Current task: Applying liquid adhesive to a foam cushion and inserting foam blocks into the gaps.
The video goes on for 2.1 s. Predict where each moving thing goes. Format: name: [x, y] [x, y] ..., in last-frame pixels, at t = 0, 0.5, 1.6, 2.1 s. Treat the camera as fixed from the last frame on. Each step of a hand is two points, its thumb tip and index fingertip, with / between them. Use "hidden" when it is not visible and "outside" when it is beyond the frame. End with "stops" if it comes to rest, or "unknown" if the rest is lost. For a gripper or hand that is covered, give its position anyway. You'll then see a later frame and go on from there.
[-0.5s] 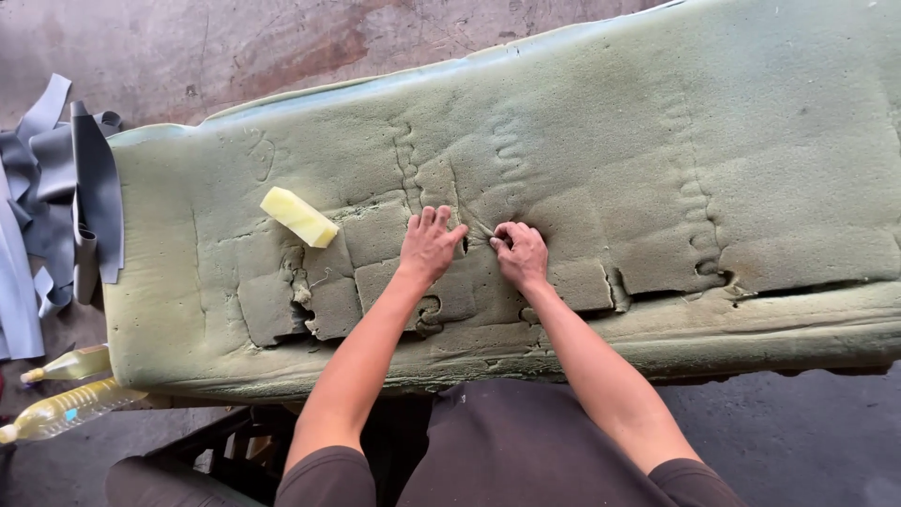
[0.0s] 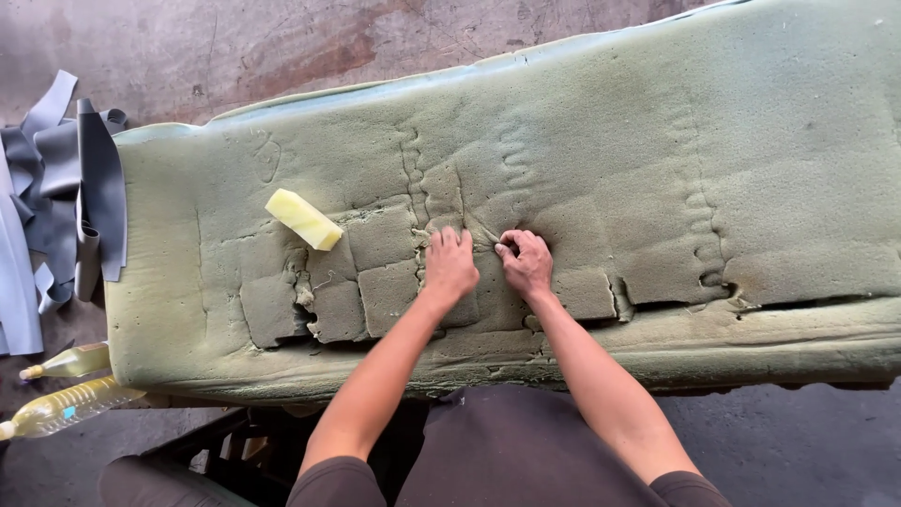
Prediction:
left hand: [463, 266]/[467, 253] [465, 283]/[475, 271] [467, 248]/[472, 236] [483, 271]/[465, 239]
right hand: [495, 247]/[502, 244] [497, 246]/[503, 244] [493, 258]/[493, 221] [494, 271]/[497, 230]

